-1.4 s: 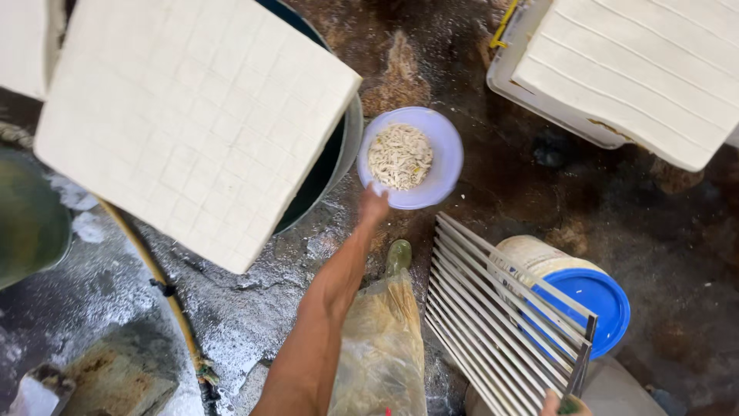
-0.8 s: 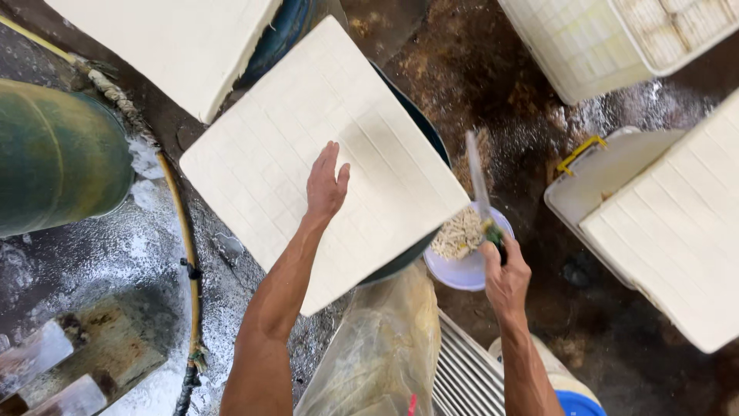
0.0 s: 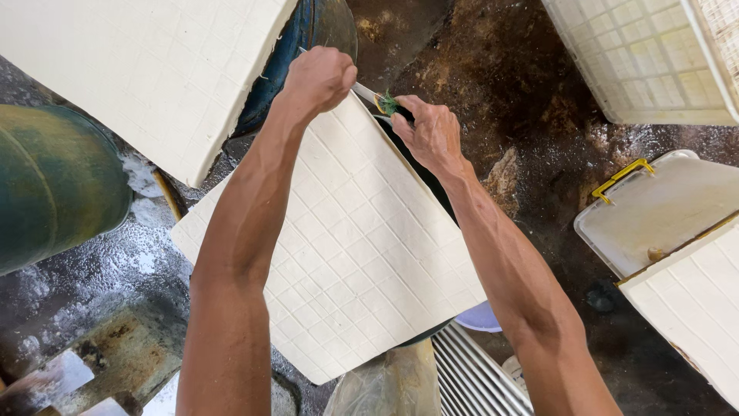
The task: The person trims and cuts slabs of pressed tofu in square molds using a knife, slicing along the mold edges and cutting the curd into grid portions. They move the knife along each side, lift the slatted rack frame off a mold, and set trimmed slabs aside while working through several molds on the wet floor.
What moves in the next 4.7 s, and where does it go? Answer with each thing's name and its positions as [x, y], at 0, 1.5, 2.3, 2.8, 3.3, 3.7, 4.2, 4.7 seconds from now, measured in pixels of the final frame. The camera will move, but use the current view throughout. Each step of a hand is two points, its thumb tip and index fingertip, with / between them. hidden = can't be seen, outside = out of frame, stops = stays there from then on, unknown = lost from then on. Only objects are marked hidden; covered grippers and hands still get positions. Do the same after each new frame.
green-handled knife: [367, 95] [517, 305] [519, 350] [282, 322] [250, 267] [295, 307] [345, 368] outside
left hand: [347, 68]/[340, 78] [498, 264]/[494, 257] [368, 381]/[374, 369] [213, 249]/[217, 236] [212, 220]/[222, 214] [260, 262]/[270, 263] [316, 325]/[323, 326] [407, 371]/[412, 367]
right hand: [398, 119]/[396, 104] [527, 328]/[533, 311] [523, 370]/[510, 367] [281, 363]/[290, 358] [253, 293]/[268, 294] [298, 340]/[315, 339] [346, 395]/[359, 389] outside

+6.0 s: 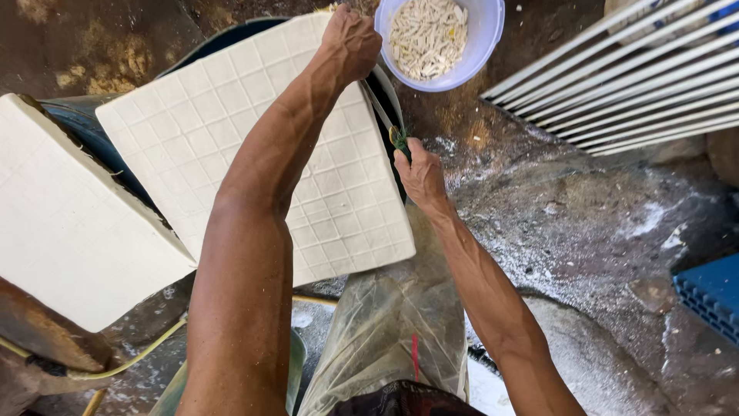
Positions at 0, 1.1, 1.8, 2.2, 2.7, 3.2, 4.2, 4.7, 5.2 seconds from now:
green-handled knife: [387, 121] [434, 227] [331, 233] [164, 217] [161, 190] [231, 254] [267, 332] [347, 293] [103, 161]
handful of tofu trimmings: [335, 9] hidden hidden hidden hidden hidden [259, 277] [345, 101] hidden
left hand: [365, 49]/[358, 56] [414, 191]/[415, 187] [178, 159]/[158, 148] [124, 119]/[143, 116] [123, 116]/[135, 110] [197, 187]/[207, 190] [245, 255]/[256, 252] [301, 124]/[323, 107] [30, 132]/[34, 121]
right hand: [396, 152]/[404, 150] [444, 254]/[450, 245] [317, 265]/[319, 263] [160, 235]/[178, 232] [153, 209]/[172, 208] [225, 273]/[240, 273] [270, 349]/[279, 337] [322, 333]/[318, 305] [128, 195]/[142, 192]

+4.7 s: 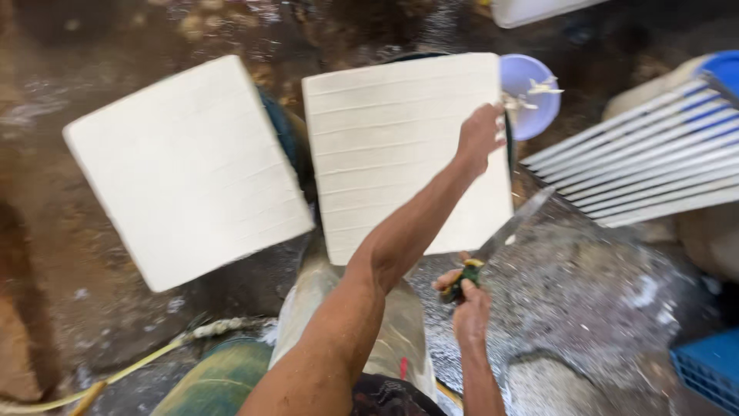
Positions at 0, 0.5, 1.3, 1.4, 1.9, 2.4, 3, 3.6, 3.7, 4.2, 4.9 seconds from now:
green-handled knife: [494, 244] [289, 116] [292, 152] [299, 165] [320, 223] [332, 260] [429, 237] [355, 217] [308, 215] [149, 209] [112, 160]
left hand: [493, 105]/[495, 105] [231, 85]/[230, 81] [280, 120]/[273, 122] [285, 131]/[280, 132] [309, 191]/[308, 192] [317, 224]/[316, 223] [430, 162]/[430, 156] [183, 200]/[156, 196] [149, 215]/[131, 217] [137, 191]/[144, 185] [106, 123]/[117, 122]
right hand: [461, 283]/[455, 260] [302, 145]/[306, 148] [300, 169]/[304, 167] [306, 183]/[311, 180] [327, 241]/[333, 236] [336, 283]/[344, 276] [424, 265]/[436, 259] [350, 231]/[342, 221] [299, 232]/[294, 226] [142, 241]/[153, 240] [107, 186]/[124, 192]

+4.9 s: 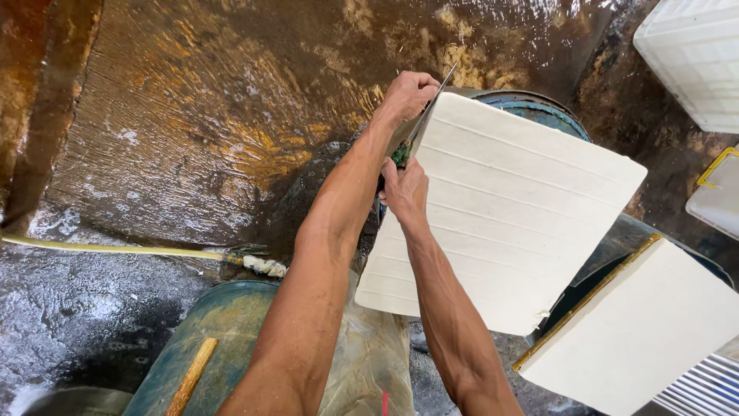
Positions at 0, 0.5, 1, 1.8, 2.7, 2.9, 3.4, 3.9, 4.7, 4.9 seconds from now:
green-handled knife: [413, 133] [389, 191] [365, 258] [380, 312] [452, 309] [477, 317] [521, 339] [520, 367] outside outside
handful of tofu trimmings: hidden hidden hidden [361, 292] [408, 287] [437, 293] [490, 310] [490, 320] outside outside
left hand: [444, 85]/[447, 85] [428, 115]/[424, 119] [396, 190]/[393, 190] [349, 275]/[351, 274] [397, 280]/[403, 280] [429, 286]/[434, 287] [483, 298]/[485, 300] [488, 301]/[489, 302] outside/[730, 386] [597, 380]/[589, 374]
right hand: [387, 159]/[390, 172] [368, 205]/[377, 217] [346, 266]/[357, 271] [395, 344]/[401, 334] [471, 333]/[476, 323] [494, 340]/[501, 332] [535, 366]/[542, 364] [535, 393]/[539, 394] outside outside

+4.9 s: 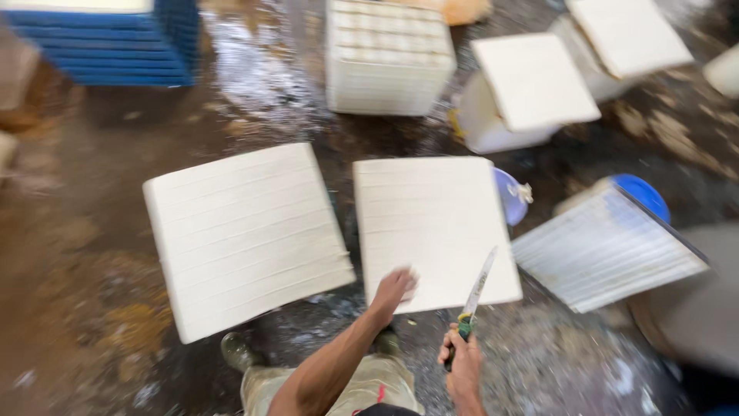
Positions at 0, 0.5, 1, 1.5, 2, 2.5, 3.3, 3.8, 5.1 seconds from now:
green-handled knife: [471, 305] [218, 259] [206, 251] [215, 210] [227, 181] [281, 169] [195, 198] [157, 223] [346, 98]
left hand: [407, 274]/[411, 278] [69, 407]/[56, 406] [89, 335]/[90, 336] [138, 193]/[140, 193] [281, 168]/[280, 173] [314, 172]/[317, 176] [250, 195]/[248, 201] [207, 207]/[203, 214] [317, 72]/[325, 79]
right hand: [454, 332]/[451, 325] [211, 287]/[217, 296] [193, 267]/[195, 275] [190, 219]/[192, 216] [199, 173]/[199, 183] [256, 163]/[252, 172] [171, 192]/[167, 201] [126, 219]/[128, 229] [330, 87]/[330, 80]

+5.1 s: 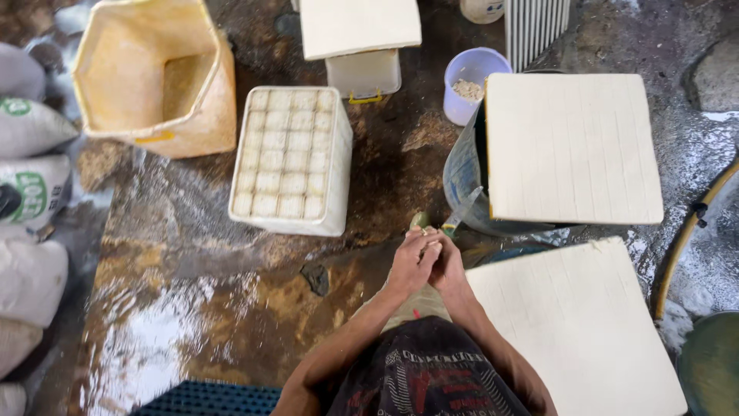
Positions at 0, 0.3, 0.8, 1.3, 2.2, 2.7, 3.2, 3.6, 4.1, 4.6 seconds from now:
green-handled knife: [460, 214] [472, 90] [538, 39] [463, 14] outside [411, 14] [419, 62] [418, 81] [454, 112] [425, 17]
handful of tofu trimmings: [428, 237] [465, 123] [502, 57] hidden hidden hidden hidden hidden hidden hidden
left hand: [434, 246]/[435, 237] [469, 145]/[470, 124] [368, 56]/[359, 47] outside outside outside [410, 41]/[410, 44] [414, 63]/[415, 66] [474, 69]/[483, 67] [305, 24]/[292, 28]
right hand: [438, 232]/[427, 231] [459, 118]/[452, 117] [519, 47]/[515, 53] [460, 27]/[462, 28] outside [414, 24]/[419, 21] [423, 69]/[427, 67] [420, 87]/[422, 85] [450, 111]/[445, 113] [423, 22]/[415, 28]

